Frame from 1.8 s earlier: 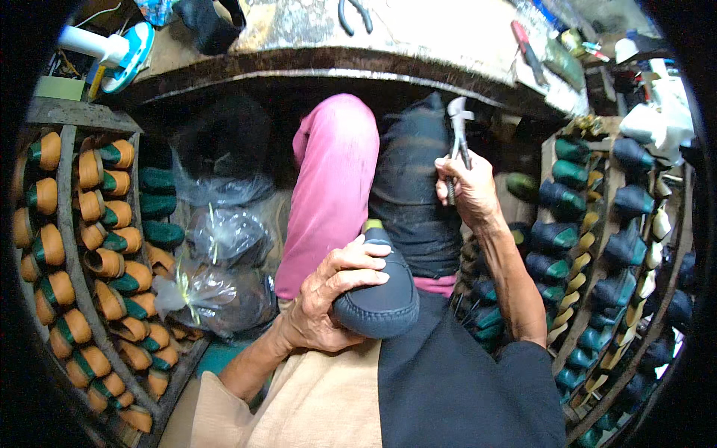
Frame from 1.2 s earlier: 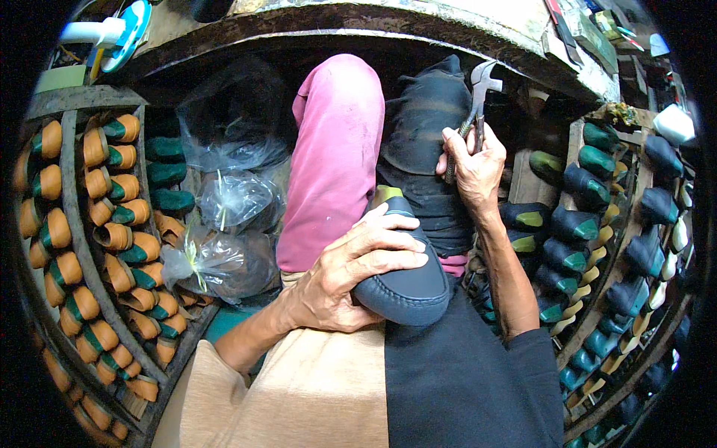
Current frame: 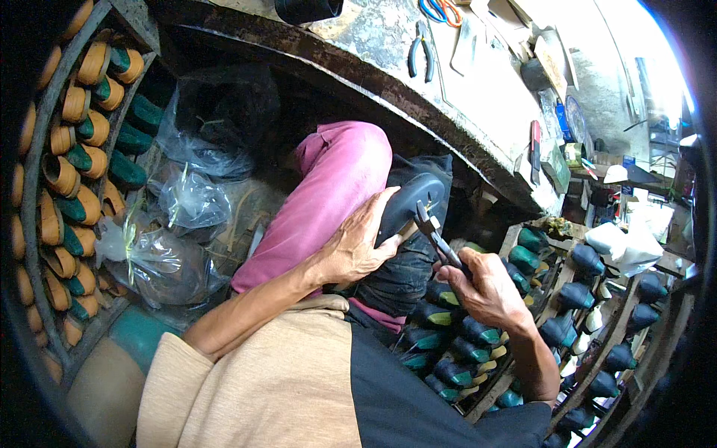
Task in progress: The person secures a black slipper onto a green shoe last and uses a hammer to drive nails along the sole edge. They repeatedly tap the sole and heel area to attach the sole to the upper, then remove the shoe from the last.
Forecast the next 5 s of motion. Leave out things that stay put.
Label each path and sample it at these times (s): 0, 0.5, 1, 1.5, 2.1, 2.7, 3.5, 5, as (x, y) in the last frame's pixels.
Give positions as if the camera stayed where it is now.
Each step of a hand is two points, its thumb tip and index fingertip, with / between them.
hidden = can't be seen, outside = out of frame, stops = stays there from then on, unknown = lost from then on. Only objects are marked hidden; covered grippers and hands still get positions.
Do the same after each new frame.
black shoe on green last: (401, 213) (404, 231) (391, 237) (390, 236) (398, 236) (389, 236) (378, 232) (381, 236)
metal lasting pliers: (440, 243) (433, 264) (430, 262) (443, 264) (425, 274) (419, 310) (496, 121) (447, 170)
left hand: (397, 239)/(394, 187) (409, 253)/(406, 200) (406, 206)/(421, 200) (416, 200)/(432, 196) (429, 225)/(433, 199) (449, 239)/(440, 202) (420, 201)/(406, 194) (416, 205)/(405, 193)
right hand: (443, 273)/(460, 279) (423, 283)/(433, 292) (423, 284)/(432, 293) (440, 283)/(453, 298) (424, 280)/(410, 305) (425, 299)/(412, 327) (492, 143)/(501, 149) (419, 193)/(422, 198)

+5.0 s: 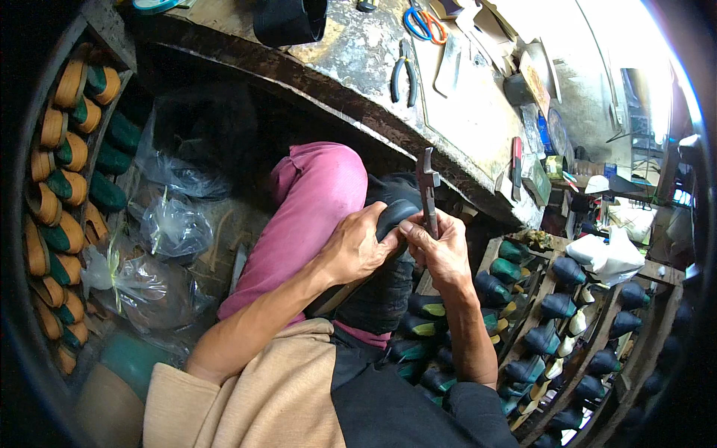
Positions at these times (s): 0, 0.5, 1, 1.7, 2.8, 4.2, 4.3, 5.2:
black shoe on green last: (364, 263) (358, 261) (357, 265) (355, 265) (349, 268) (361, 259) (364, 259) (357, 263)
metal lasting pliers: (429, 199) (415, 215) (410, 246) (395, 244) (348, 316) (347, 309) (347, 309) (369, 320)
left hand: (398, 232)/(386, 220) (398, 227)/(379, 207) (401, 233)/(385, 224) (396, 239)/(386, 220) (325, 286)/(294, 240) (332, 278)/(298, 230) (334, 276)/(300, 229) (338, 278)/(307, 248)
right hand: (401, 223)/(404, 227) (398, 252)/(410, 241) (416, 287)/(420, 241) (402, 288)/(408, 246) (340, 342)/(358, 350) (337, 330)/(355, 338) (334, 327)/(352, 333) (358, 345)/(361, 359)

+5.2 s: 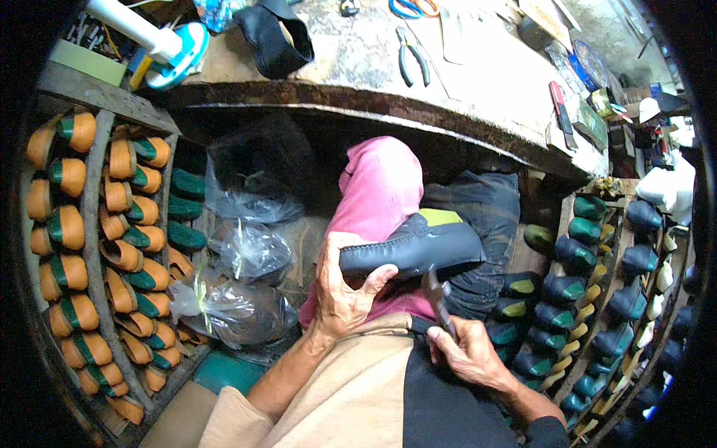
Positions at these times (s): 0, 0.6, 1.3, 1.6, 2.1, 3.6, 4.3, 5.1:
metal lasting pliers: (439, 305) (441, 274) (530, 98) (500, 81) (473, 110) (463, 241) (557, 121) (500, 78)
left hand: (396, 266)/(362, 243) (400, 277)/(367, 249) (387, 245)/(360, 232) (391, 244)/(362, 229) (396, 243)/(366, 226) stops
right hand: (428, 331)/(433, 346) (415, 300)/(429, 309) (515, 112)/(518, 116) (500, 89)/(503, 87) (460, 131)/(471, 139) (432, 292)/(436, 234) (512, 138)/(515, 121) (497, 90)/(505, 82)

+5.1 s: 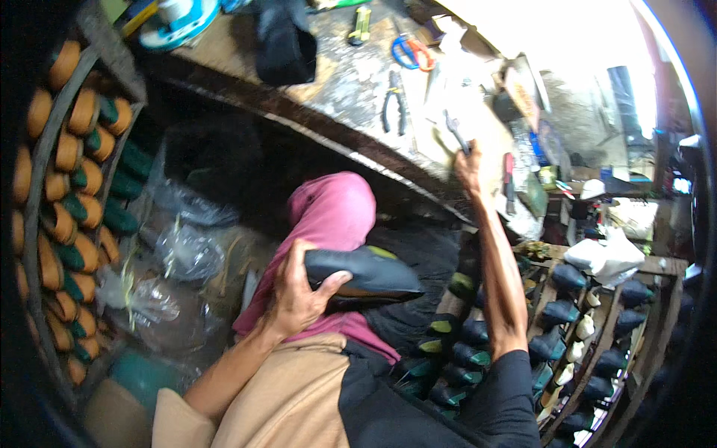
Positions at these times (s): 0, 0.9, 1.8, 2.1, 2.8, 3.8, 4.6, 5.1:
black shoe on green last: (362, 277) (349, 269) (362, 276) (355, 275) (357, 272) (366, 270) (356, 272) (354, 270)
metal lasting pliers: (459, 137) (360, 246) (351, 288) (390, 308) (375, 268) (485, 187) stops
wooden-handled hammer: hidden hidden hidden hidden hidden hidden (445, 264) (412, 307)
left hand: (347, 275)/(319, 253) (346, 277)/(322, 253) (348, 276)/(321, 251) (347, 277)/(318, 253) (339, 277)/(319, 251) (343, 313)/(331, 255) (331, 302)/(332, 255) (330, 298)/(326, 253)
right hand: (457, 150)/(466, 145) (364, 282)/(359, 277) (349, 316)/(359, 307) (354, 326)/(358, 310) (368, 287)/(374, 289) (420, 235)/(422, 243) (436, 292)/(435, 298) (407, 327)/(408, 323)

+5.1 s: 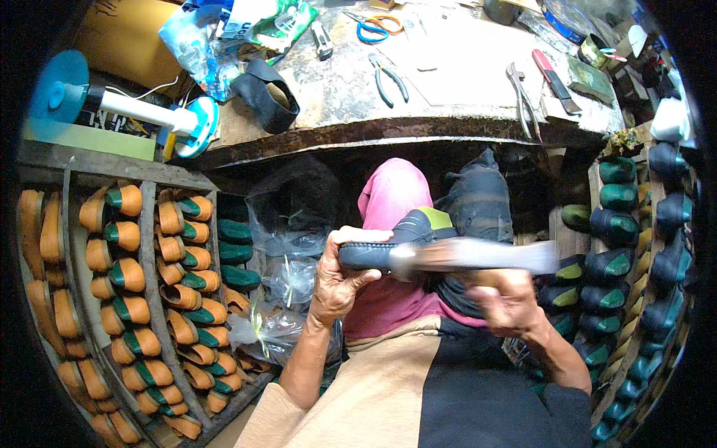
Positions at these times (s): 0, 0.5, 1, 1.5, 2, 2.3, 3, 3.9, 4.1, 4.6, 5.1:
black shoe on green last: (401, 244) (400, 244) (399, 245) (397, 249) (405, 237) (405, 245) (473, 243) (443, 267) (446, 265) (396, 244) (386, 246)
wooden-handled hammer: (476, 263) (461, 268) (480, 254) (467, 254) (452, 258) (487, 250) (568, 227) (511, 247) (515, 219) (440, 251) (451, 252)
left hand: (384, 277)/(369, 237) (382, 279)/(368, 237) (385, 278)/(369, 239) (387, 279)/(369, 240) (399, 276)/(383, 239) (426, 278)/(413, 241) (511, 272)/(511, 239) (449, 320)/(463, 281) (447, 312)/(459, 273) (371, 286)/(359, 244) (364, 280)/(355, 239)
right hand: (470, 287)/(482, 283) (465, 291)/(473, 279) (461, 287)/(469, 265) (455, 283)/(484, 271) (455, 284)/(481, 272) (488, 284)/(496, 262) (569, 259)/(597, 254) (536, 255)/(542, 276) (530, 247)/(542, 271) (444, 290)/(460, 265) (445, 282)/(469, 267)

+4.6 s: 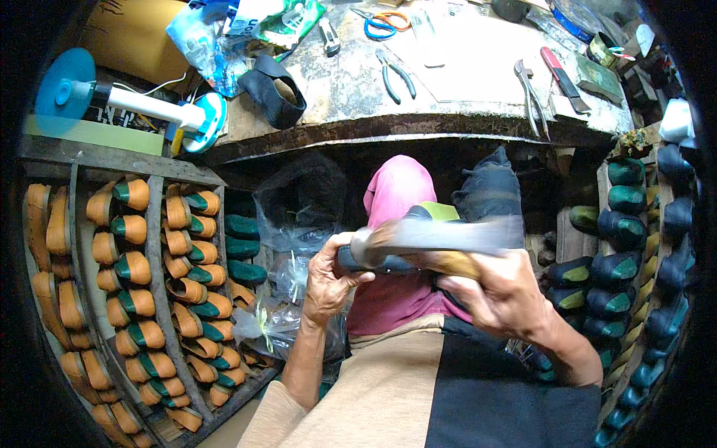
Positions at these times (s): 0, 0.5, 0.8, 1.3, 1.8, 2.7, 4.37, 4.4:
black shoe on green last: (401, 241) (391, 243) (412, 235) (395, 240) (393, 246) (395, 241) (470, 242) (471, 242)
wooden-handled hammer: (444, 249) (455, 251) (415, 264) (450, 252) (473, 250) (460, 254) (626, 251) (614, 258)
left hand: (374, 283)/(363, 241) (367, 277)/(360, 235) (369, 274)/(359, 236) (360, 277)/(356, 234) (361, 280)/(357, 236) (368, 276)/(360, 235) (508, 267)/(516, 226) (509, 265)/(517, 225)
right hand: (446, 288)/(464, 263) (448, 280)/(473, 265) (425, 292)/(453, 276) (455, 277)/(474, 271) (470, 276)/(493, 272) (462, 280)/(488, 272) (612, 279)/(600, 275) (598, 279)/(598, 275)

